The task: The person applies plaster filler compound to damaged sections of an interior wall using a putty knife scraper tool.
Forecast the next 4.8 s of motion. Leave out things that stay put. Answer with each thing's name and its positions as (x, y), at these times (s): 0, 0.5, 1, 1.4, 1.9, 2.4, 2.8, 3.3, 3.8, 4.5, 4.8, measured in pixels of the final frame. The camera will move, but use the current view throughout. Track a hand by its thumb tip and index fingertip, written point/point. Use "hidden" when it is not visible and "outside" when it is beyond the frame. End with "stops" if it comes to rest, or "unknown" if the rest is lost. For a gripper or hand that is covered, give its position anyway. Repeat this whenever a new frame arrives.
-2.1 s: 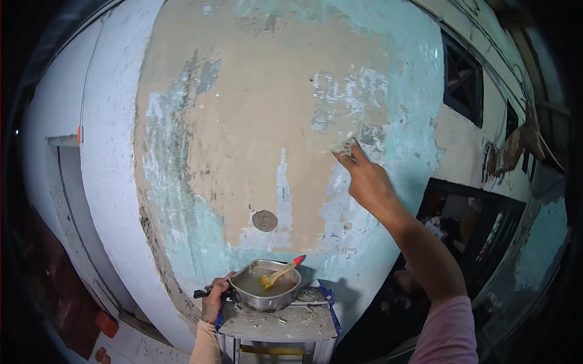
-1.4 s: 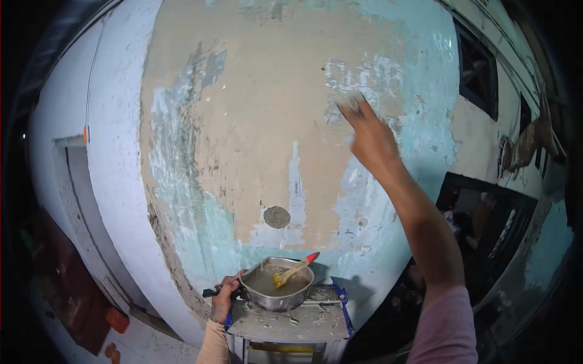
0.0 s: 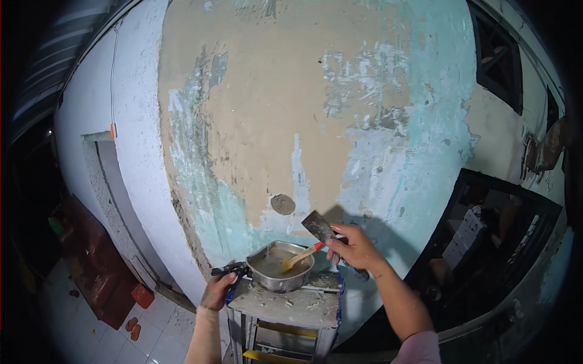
metal putty knife scraper: (326, 233) (320, 217) (310, 168) (318, 133) (315, 142) (313, 148) (327, 135) (334, 139) (351, 108) (343, 115) (335, 48)
left hand: (232, 274)/(239, 267) (334, 258)/(309, 224) (296, 203)/(315, 166) (293, 168)/(322, 133) (302, 175)/(322, 138) (288, 183)/(319, 144) (306, 172)/(333, 132) (310, 175)/(343, 136) (327, 147)/(354, 107) (336, 144)/(347, 111) (330, 75)/(333, 47)
right hand: (326, 248)/(316, 234) (330, 227)/(325, 218) (386, 227)/(393, 208) (425, 201)/(447, 188) (420, 191)/(443, 183) (417, 111)/(424, 87) (406, 105)/(414, 80) (410, 108)/(419, 83) (408, 108)/(418, 82) (414, 109)/(424, 84) (413, 110)/(423, 85)

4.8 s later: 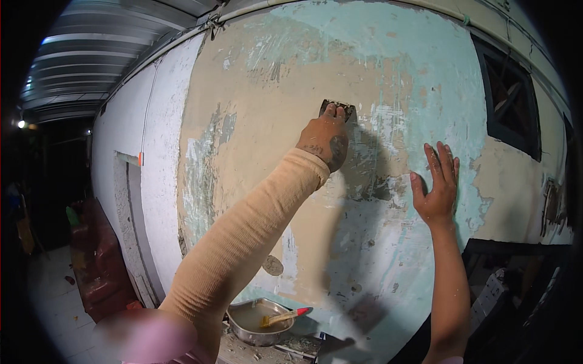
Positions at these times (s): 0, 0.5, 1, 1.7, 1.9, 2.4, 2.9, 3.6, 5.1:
metal putty knife scraper: (336, 112) (323, 99) (323, 95) (338, 109) (347, 78) (340, 88) (287, 113) (285, 155) (286, 189)
left hand: (329, 141)/(334, 111) (323, 117)/(322, 94) (321, 112)/(322, 93) (336, 120)/(338, 105) (348, 98)/(347, 81) (336, 105)/(340, 87) (281, 144)/(287, 113) (280, 184)/(284, 147) (280, 217)/(286, 185)

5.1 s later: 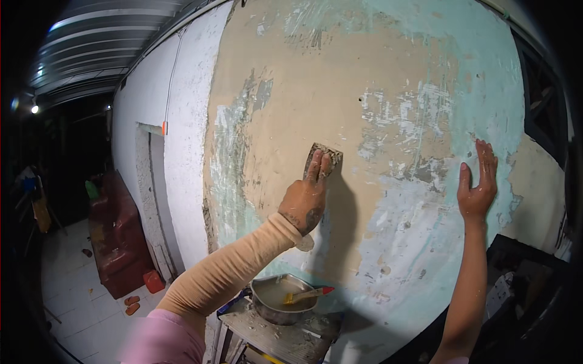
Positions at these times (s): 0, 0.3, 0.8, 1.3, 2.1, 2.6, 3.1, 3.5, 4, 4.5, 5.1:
metal putty knife scraper: (322, 161) (321, 154) (349, 98) (347, 109) (318, 41) (318, 62) (321, 60) (326, 40) (301, 75) (306, 38) (297, 64)
left hand: (315, 191)/(322, 157) (314, 171)/(322, 136) (341, 135)/(346, 101) (341, 130)/(345, 98) (315, 69)/(316, 52) (308, 85)/(319, 60) (318, 74)/(323, 59) (315, 60)/(323, 46) (294, 94)/(303, 68) (301, 55)/(302, 37) (288, 86)/(296, 61)

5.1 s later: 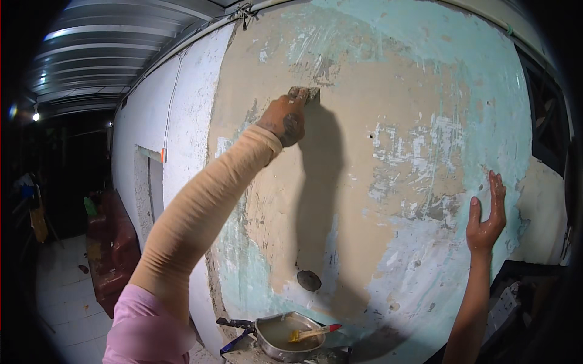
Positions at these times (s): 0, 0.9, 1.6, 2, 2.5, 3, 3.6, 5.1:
metal putty knife scraper: (303, 95) (286, 128) (285, 63) (302, 149) (331, 66) (323, 170) (333, 98) (304, 150)
left hand: (295, 119)/(303, 91) (280, 148)/(288, 117) (282, 86)/(285, 76) (294, 172)/(308, 137) (326, 91)/(331, 74) (318, 197)/(321, 189) (327, 124)/(332, 112) (297, 166)/(313, 144)

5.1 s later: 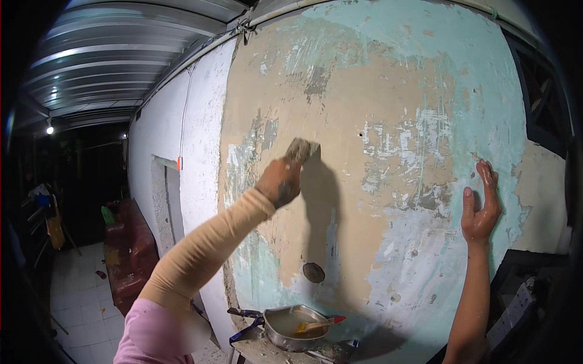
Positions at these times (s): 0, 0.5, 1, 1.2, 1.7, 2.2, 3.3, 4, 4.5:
metal putty knife scraper: (302, 152) (299, 149) (292, 86) (307, 150) (302, 79) (295, 155) (290, 115) (286, 145) (280, 125)
left hand: (297, 167)/(310, 145) (287, 175)/(301, 143) (297, 115)/(299, 97) (303, 174)/(310, 149) (291, 104)/(298, 85) (286, 178)/(303, 145) (301, 139)/(302, 109) (277, 167)/(291, 139) (272, 144)/(279, 121)

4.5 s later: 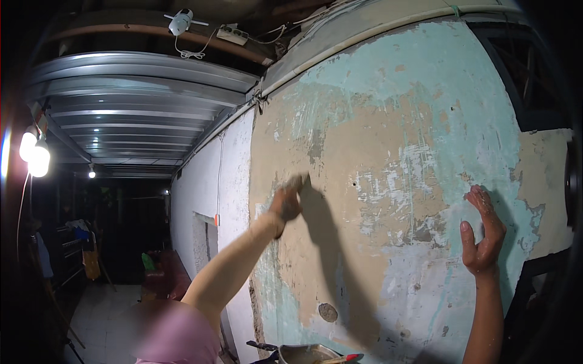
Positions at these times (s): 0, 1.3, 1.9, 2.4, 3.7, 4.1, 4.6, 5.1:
metal putty knife scraper: (297, 184) (296, 195) (313, 217) (308, 209) (327, 213) (331, 181) (329, 158) (330, 172)
left hand: (291, 201)/(296, 180) (298, 213)/(297, 185) (304, 233)/(315, 202) (301, 228)/(313, 204) (327, 238)/(325, 230) (329, 205)/(327, 183) (324, 176)/(325, 157) (326, 192)/(324, 182)

